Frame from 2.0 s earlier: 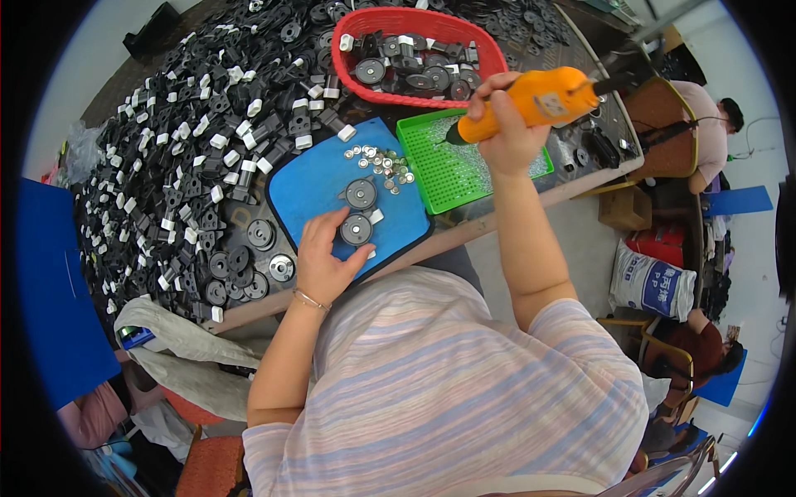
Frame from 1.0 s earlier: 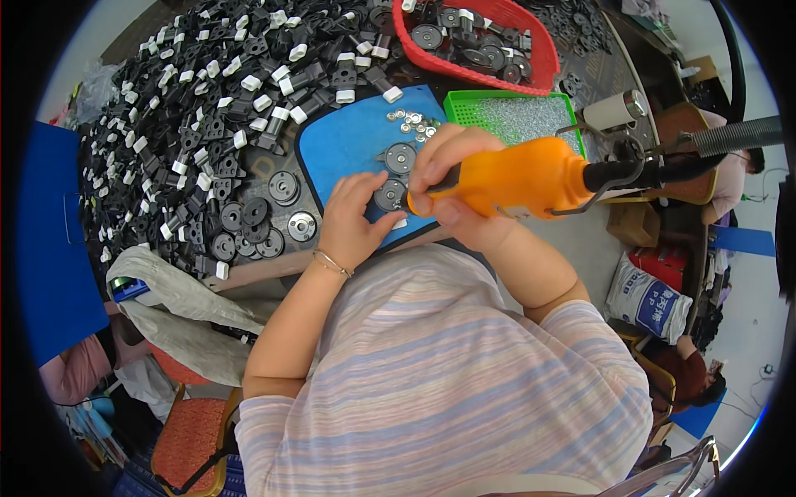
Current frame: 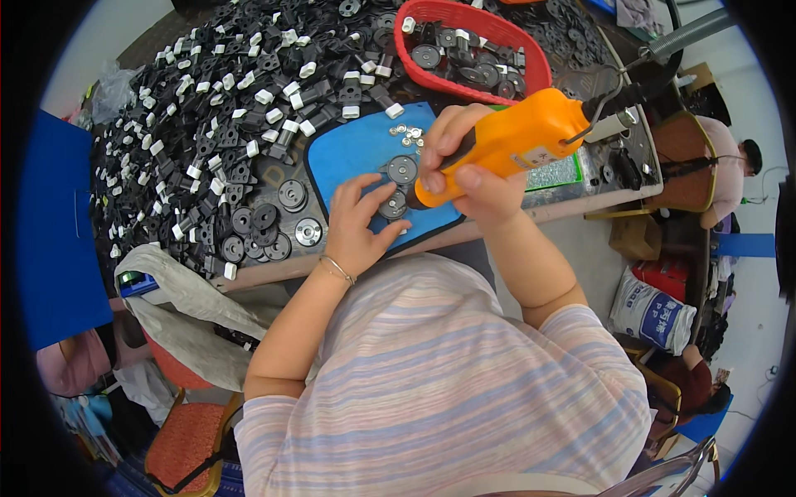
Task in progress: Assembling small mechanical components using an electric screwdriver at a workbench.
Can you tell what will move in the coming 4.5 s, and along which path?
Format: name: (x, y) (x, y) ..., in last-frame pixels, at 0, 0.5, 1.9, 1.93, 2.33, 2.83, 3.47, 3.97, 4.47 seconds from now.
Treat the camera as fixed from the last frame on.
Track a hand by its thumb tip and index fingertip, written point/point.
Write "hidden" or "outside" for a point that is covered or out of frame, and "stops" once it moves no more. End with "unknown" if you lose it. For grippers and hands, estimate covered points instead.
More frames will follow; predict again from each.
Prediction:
orange electric screwdriver: (507, 143) (519, 145) (637, 158) (640, 159) (617, 163) (601, 159) (601, 163) (582, 163) (578, 162)
black wheel and bracket assembly: (393, 205) (391, 203) (425, 212) (425, 212) (425, 212) (425, 212) (425, 212) (415, 183) (519, 43)
black wheel and bracket assembly: (402, 170) (402, 170) (402, 170) (402, 170) (402, 170) (402, 170) (400, 168) (410, 173) (492, 31)
bunch of small silver washers: (409, 134) (409, 134) (409, 134) (409, 134) (424, 143) stops
left hand: (401, 223)/(392, 191) (396, 222)/(387, 214) (472, 179)/(474, 181) (476, 171)/(480, 170) (413, 232)/(416, 225) (410, 228)/(400, 234) (399, 186)/(384, 153) (391, 192)/(418, 159) (467, 35)/outside
right hand: (459, 177)/(443, 145) (472, 173)/(458, 143) (647, 156)/(632, 129) (650, 156)/(637, 131) (609, 165)/(599, 137) (584, 163)/(574, 136) (585, 165)/(581, 141) (549, 168)/(545, 143) (539, 168)/(539, 142)

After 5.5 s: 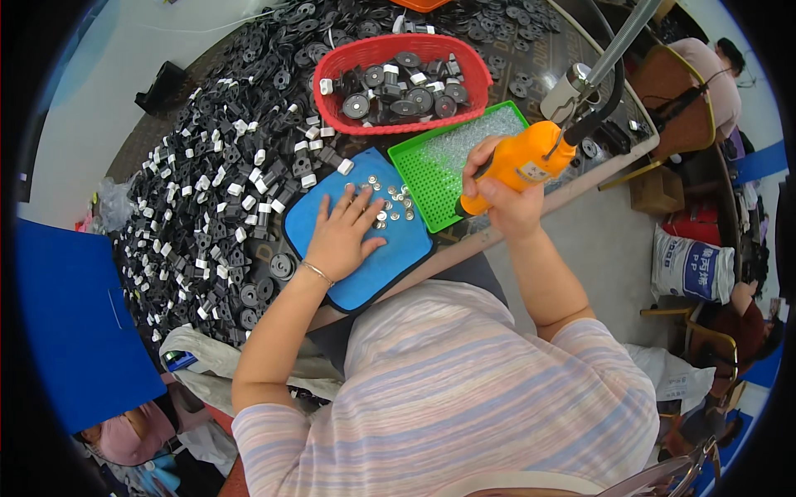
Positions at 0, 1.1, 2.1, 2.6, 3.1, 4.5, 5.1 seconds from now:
orange electric screwdriver: hidden (487, 179) (513, 157) stops
black triangular bracket with white tip: hidden hidden hidden hidden hidden (328, 249) (331, 270)
bunch of small silver washers: (387, 203) (372, 211) (364, 210) stops
left hand: (382, 242)/(383, 203) (373, 278)/(358, 224) (203, 237)/(168, 240) (205, 238)/(177, 224) (196, 243)/(179, 233) (326, 287)/(281, 241) (313, 281)/(299, 271)

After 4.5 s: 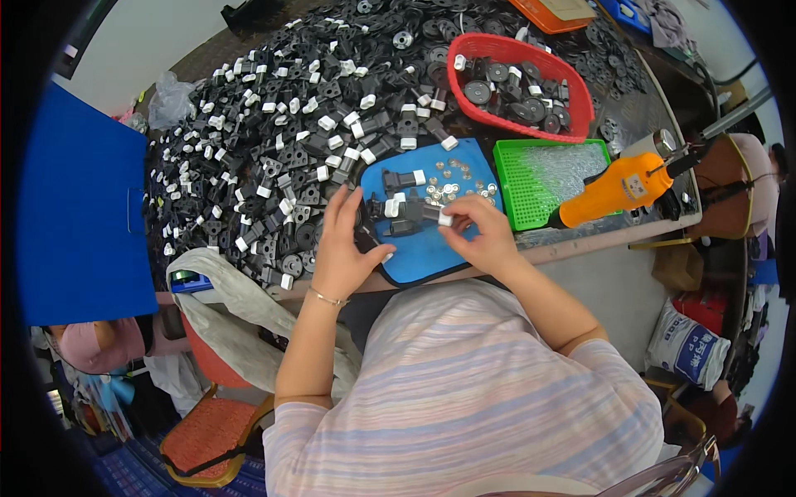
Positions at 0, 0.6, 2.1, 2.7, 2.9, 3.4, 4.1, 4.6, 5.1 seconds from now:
black triangular bracket with white tip: (403, 227) (403, 227) (396, 216) (385, 226) stops
black triangular bracket with white tip: (424, 212) (426, 234) (451, 230) stops
black triangular bracket with white tip: (367, 239) (377, 250) (411, 263) (410, 251) (416, 248) stops
left hand: (389, 252)/(361, 191) (376, 242)/(367, 227) (405, 289)/(402, 269) (414, 273)/(404, 260) (384, 247)/(378, 233) (386, 244)/(379, 229) (687, 420)/(700, 399) (657, 452)/(670, 435) outside/(627, 489)
right hand: (444, 234)/(445, 214) (446, 264)/(438, 255) (418, 218)/(405, 205) (401, 220)/(396, 210) (412, 176)/(406, 163) (418, 186)/(415, 169) (389, 251)/(388, 236) (404, 250)/(400, 235) (459, 183)/(448, 171)

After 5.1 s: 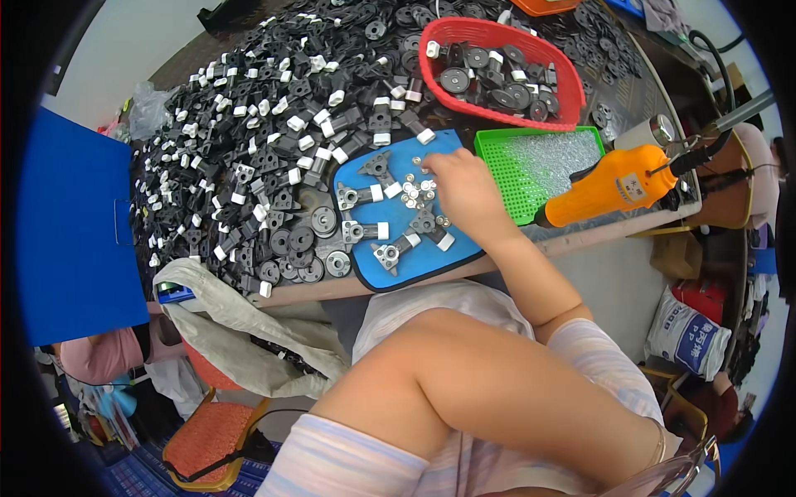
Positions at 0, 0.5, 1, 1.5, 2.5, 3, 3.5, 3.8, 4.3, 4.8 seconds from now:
left hand: outside outside (404, 275)/(403, 253) (517, 282)/(521, 271) (542, 315)/(522, 321) (386, 297)/(383, 286) (384, 244)/(375, 228) (363, 247)/(351, 233) (354, 249)/(342, 233) (361, 245)/(347, 226)
right hand: (441, 178)/(429, 166) (422, 166)/(419, 156) (386, 164)/(393, 147) (383, 145)/(394, 131) (363, 187)/(362, 183) (361, 195)/(360, 186) (423, 189)/(413, 178) (423, 192)/(418, 183) (376, 229)/(371, 223) (365, 225)/(362, 212)

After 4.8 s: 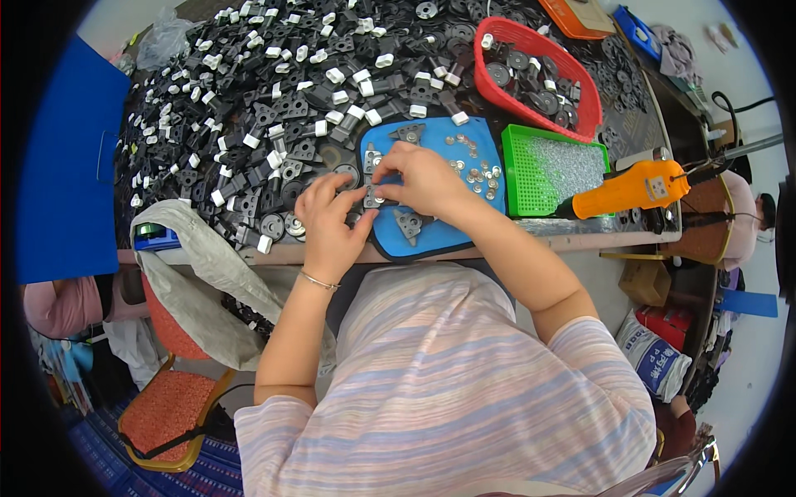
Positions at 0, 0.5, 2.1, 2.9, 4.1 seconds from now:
black triangular bracket with white tip: (374, 196) (374, 195) (396, 196) stops
left hand: (372, 215)/(362, 192) (374, 212)/(364, 197) (417, 246)/(397, 217) (411, 238)/(398, 218) (406, 236)/(395, 219)
right hand: (381, 193)/(379, 180) (383, 196)/(383, 185) (418, 222)/(417, 212) (456, 144)/(454, 142) (451, 198)/(456, 190)

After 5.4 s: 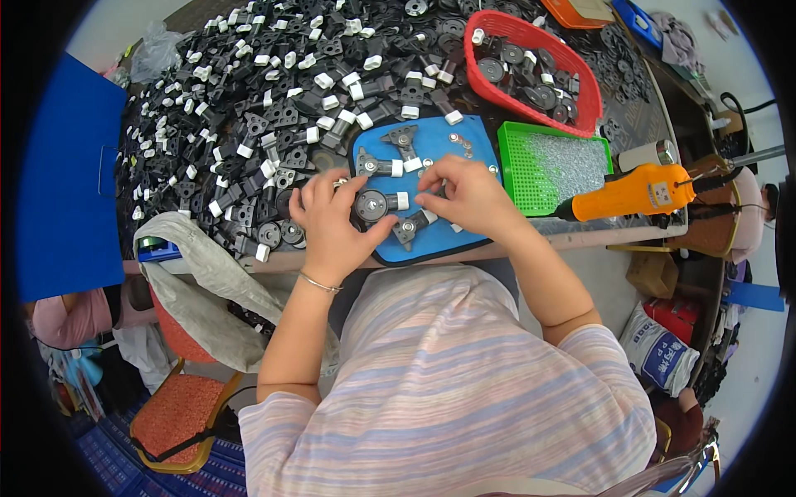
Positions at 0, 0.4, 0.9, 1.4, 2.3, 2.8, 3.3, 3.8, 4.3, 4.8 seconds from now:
round black wheel: hidden hidden hidden hidden (313, 197) (311, 200) (388, 210) (403, 139) (387, 142) (387, 142)
left hand: (387, 221)/(365, 185) (378, 221)/(368, 189) (384, 218)/(367, 184) (387, 220)/(373, 188) (311, 214)/(289, 180) (324, 204)/(321, 199) (371, 228)/(379, 230) (367, 216)/(362, 201) (353, 218)/(346, 203) (338, 215)/(309, 193)
right hand: (420, 202)/(424, 189) (414, 210)/(419, 196) (408, 214)/(413, 200) (406, 214)/(410, 200) (409, 211)/(413, 199) (413, 211)/(417, 198) (400, 233)/(382, 188) (409, 154)/(404, 123) (381, 164)/(374, 135) (338, 185)/(334, 182)

